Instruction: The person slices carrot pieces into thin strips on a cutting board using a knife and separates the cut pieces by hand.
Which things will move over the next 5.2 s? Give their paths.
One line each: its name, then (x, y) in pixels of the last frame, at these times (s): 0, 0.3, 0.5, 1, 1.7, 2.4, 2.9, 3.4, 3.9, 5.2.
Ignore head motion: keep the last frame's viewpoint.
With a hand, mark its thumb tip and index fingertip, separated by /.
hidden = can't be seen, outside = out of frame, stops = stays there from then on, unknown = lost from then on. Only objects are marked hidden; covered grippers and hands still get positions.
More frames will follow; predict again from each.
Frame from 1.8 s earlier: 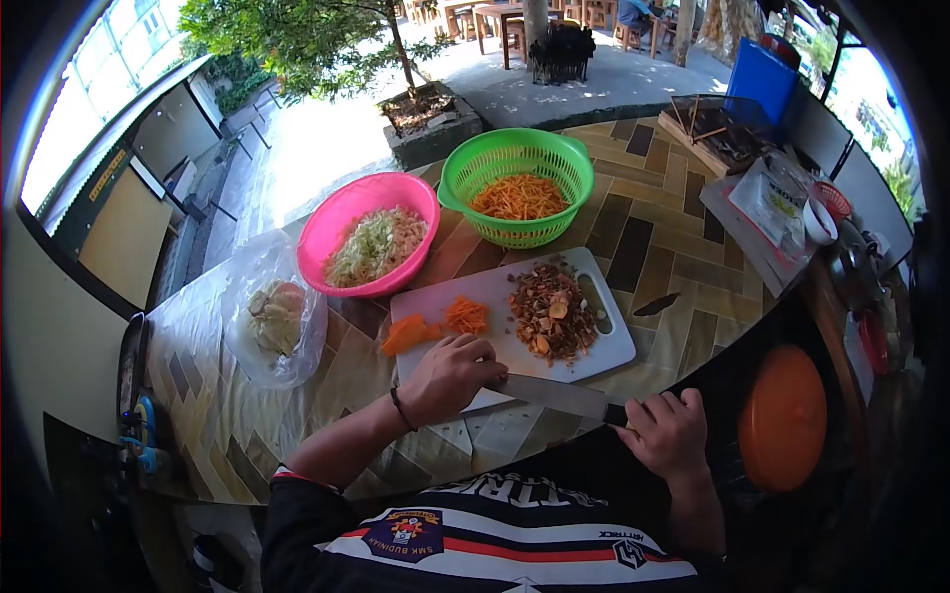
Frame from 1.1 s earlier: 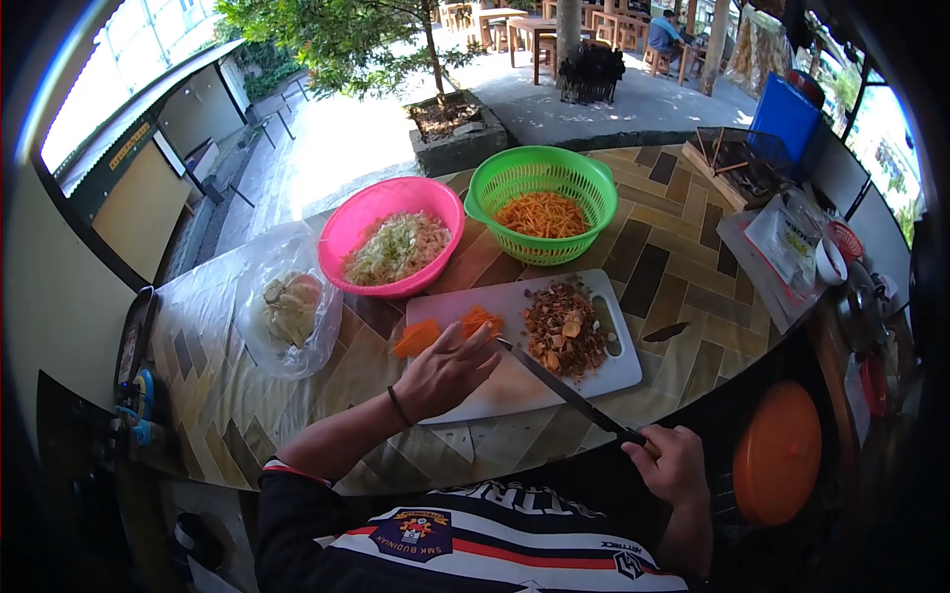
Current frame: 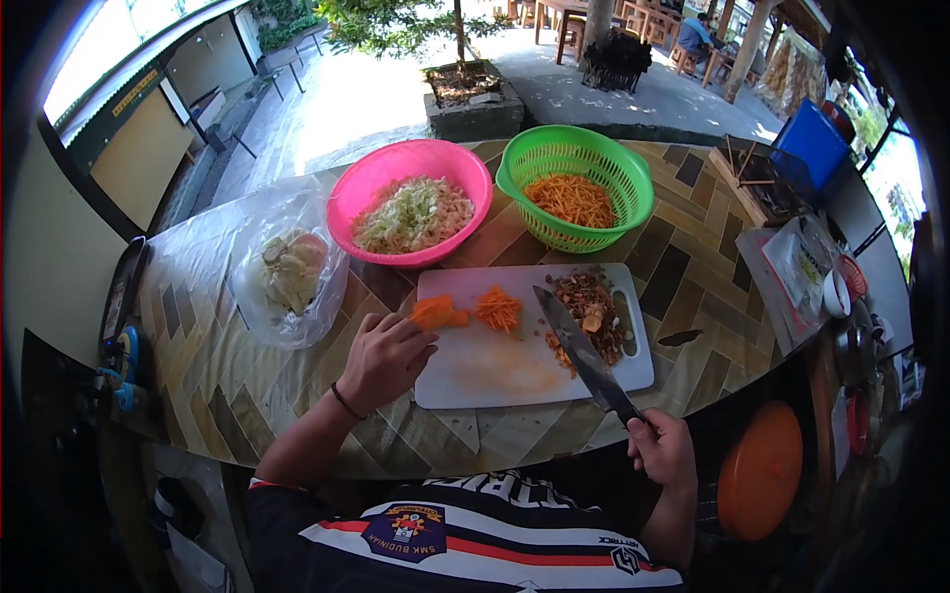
kitchen knife with wooden handle: (592, 369) (573, 362) (563, 356) (563, 349) (538, 367) (550, 397) (540, 408) (537, 413) (530, 411) (537, 418)
flat carrot slice: hidden (416, 316) (429, 314) (449, 348) (460, 353) (469, 356) (463, 350) stops
left hand: (428, 352)/(432, 339) (420, 327)/(416, 305) (426, 332)/(425, 312) (435, 365)/(432, 364) (459, 374)/(466, 349) (463, 378)/(463, 353) (459, 373)/(458, 347) stops
right hand: (630, 420)/(627, 434) (603, 426)/(582, 434) (594, 416)/(574, 431) (597, 404)/(578, 421) (587, 414)/(564, 422) (580, 463)/(578, 445) (571, 455)/(578, 458) (566, 456)/(576, 455) (558, 458)/(570, 457) (564, 466)/(583, 465)

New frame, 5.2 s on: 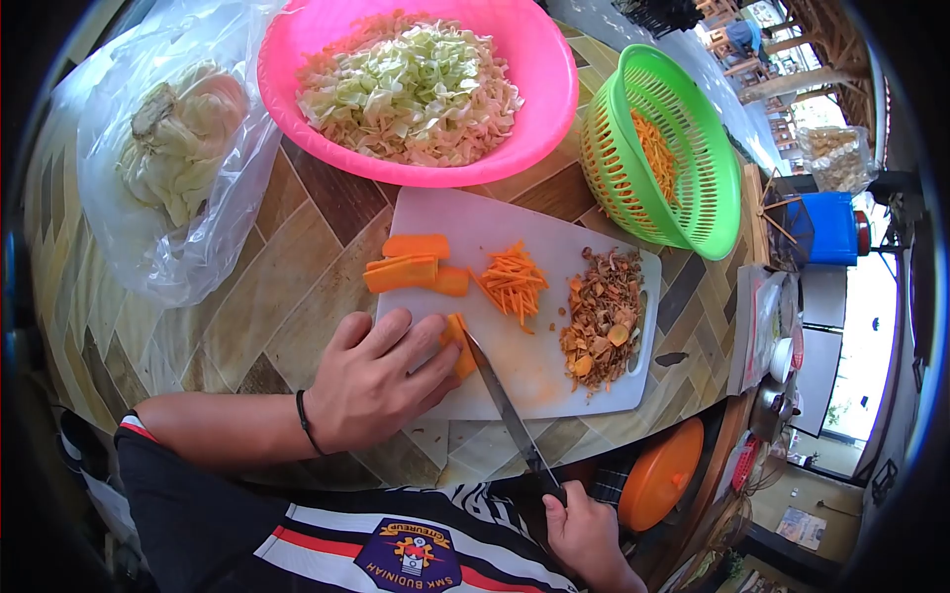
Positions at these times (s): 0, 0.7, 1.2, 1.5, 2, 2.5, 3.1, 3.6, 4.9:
kitchen knife with wooden handle: (514, 423) (509, 421) (505, 411) (505, 410) (510, 410) (504, 411) (497, 397) (501, 407) (495, 400)
left hand: (438, 379)/(447, 349) (437, 378)/(449, 349) (432, 377)/(450, 345) (424, 379)/(445, 344) (429, 381)/(445, 350) (428, 383)/(447, 345) (423, 385)/(440, 349) stops
right hand: (543, 497)/(560, 494) (540, 497)/(555, 499) (532, 491)/(556, 488) (523, 485)/(549, 487) (535, 490)/(553, 489) (529, 491)/(552, 489) (520, 480)/(545, 482) (521, 486)/(545, 489) (513, 483)/(541, 481)

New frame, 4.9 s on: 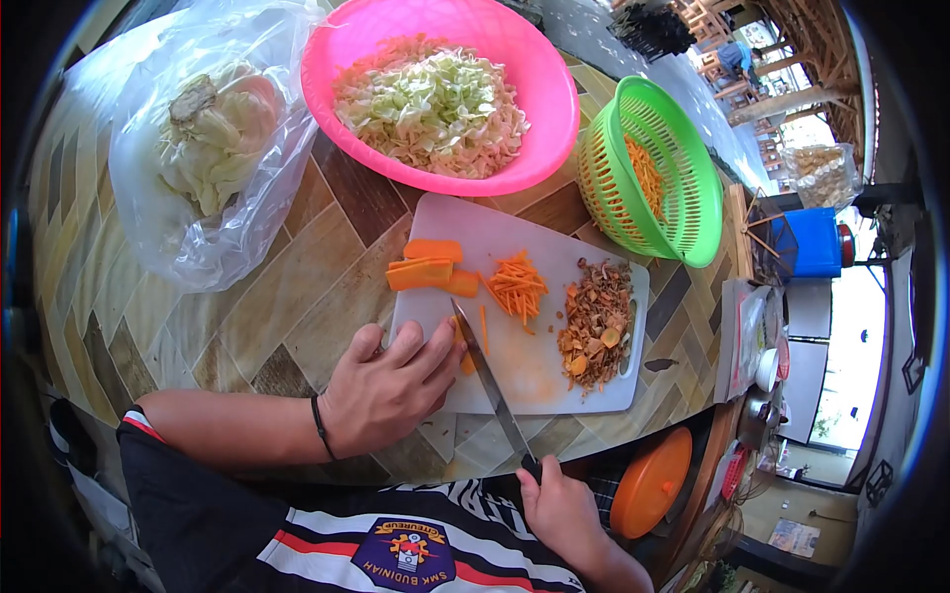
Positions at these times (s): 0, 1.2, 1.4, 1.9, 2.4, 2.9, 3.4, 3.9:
kitchen knife with wooden handle: (497, 397) (512, 409) (512, 415) (497, 423) (492, 421) (487, 416) (502, 411) (488, 422)
right hand: (516, 476)/(541, 474) (530, 485)/(550, 490) (531, 491)/(551, 494) (518, 497)/(533, 503) (505, 497)/(527, 501) (497, 489)/(522, 497) (512, 491)/(529, 496) (505, 497)/(525, 502)

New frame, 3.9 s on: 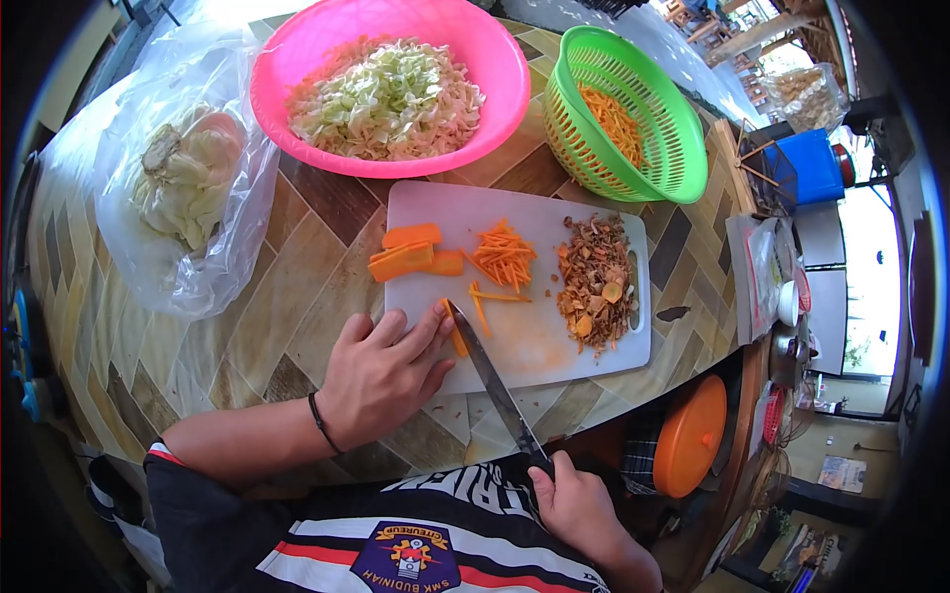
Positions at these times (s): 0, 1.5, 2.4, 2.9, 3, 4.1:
kitchen knife with wooden handle: (502, 399) (494, 396) (487, 381) (503, 400) (500, 403) (488, 398)
right hand: (529, 473)/(552, 475) (516, 474)/(543, 478) (507, 458)/(535, 463) (524, 478)/(546, 484) (523, 481)/(545, 486) (506, 479)/(533, 481)

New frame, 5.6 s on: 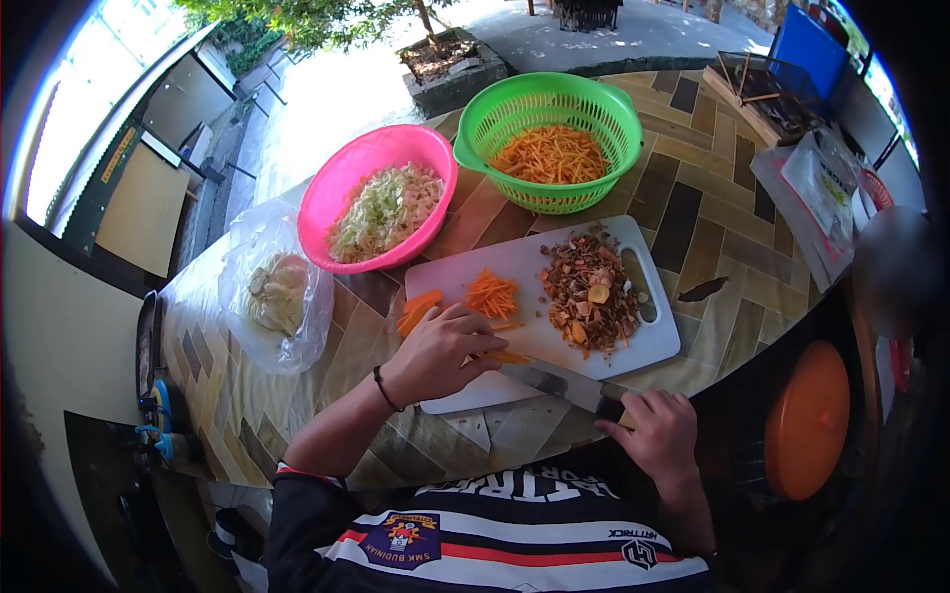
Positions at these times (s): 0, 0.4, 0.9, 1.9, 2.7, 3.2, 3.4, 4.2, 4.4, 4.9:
kitchen knife with wooden handle: (573, 388) (579, 397) (614, 374) (608, 316) (554, 290) (576, 307) (572, 317) (524, 327) (537, 326) (559, 355)
small bunch of thin carrot strips: (506, 356) (516, 358) (500, 337) (470, 348) stops
left hand: (491, 367)/(502, 344) (499, 362)/(497, 350) (481, 349)/(490, 327) (565, 472)/(556, 451) (554, 462)/(552, 439) (540, 474)/(534, 444) (510, 455)/(504, 425) (465, 425)/(461, 381) (466, 423)/(461, 371) (452, 413)/(463, 369)
right hand: (600, 426)/(628, 410) (610, 433)/(634, 413) (649, 448)/(656, 437) (645, 483)/(649, 487) (621, 462)/(627, 460) (534, 445)/(523, 417) (544, 412)/(532, 413) (544, 391)/(526, 386) (546, 394)/(533, 384) (547, 435)/(536, 419)

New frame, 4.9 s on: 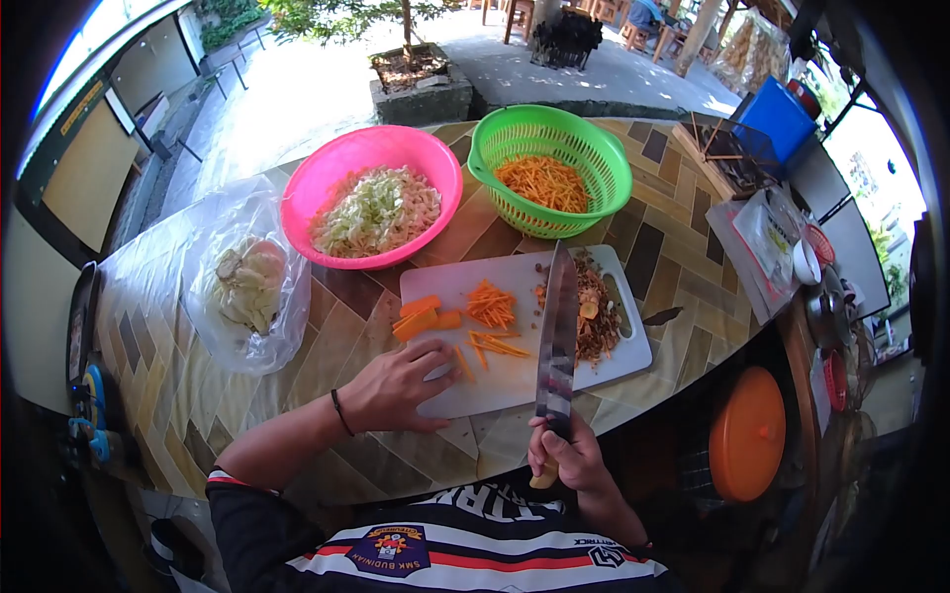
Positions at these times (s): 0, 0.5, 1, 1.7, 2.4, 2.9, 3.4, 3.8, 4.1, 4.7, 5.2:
kitchen knife with wooden handle: (555, 363) (560, 406) (551, 410) (531, 418) (518, 417) (517, 420) (517, 412) (517, 418) (518, 420) (514, 405) (518, 415)
flat carrot slice: (463, 365) (463, 365) (463, 365) (463, 365) (465, 338) (467, 340) (469, 342) stops
left hand: (440, 421)/(456, 376) (443, 406)/(461, 361) (469, 385)/(481, 361) (459, 389)/(475, 361) stops
right hand: (547, 437)/(531, 423) (551, 475)/(550, 460) (567, 486)/(570, 462) (555, 490)/(563, 453) (536, 493)/(548, 453) (535, 498)/(544, 462) (533, 489)/(546, 465) (536, 493)/(546, 470) (536, 494)/(546, 471) (530, 481)/(544, 462) (536, 486)/(551, 473)

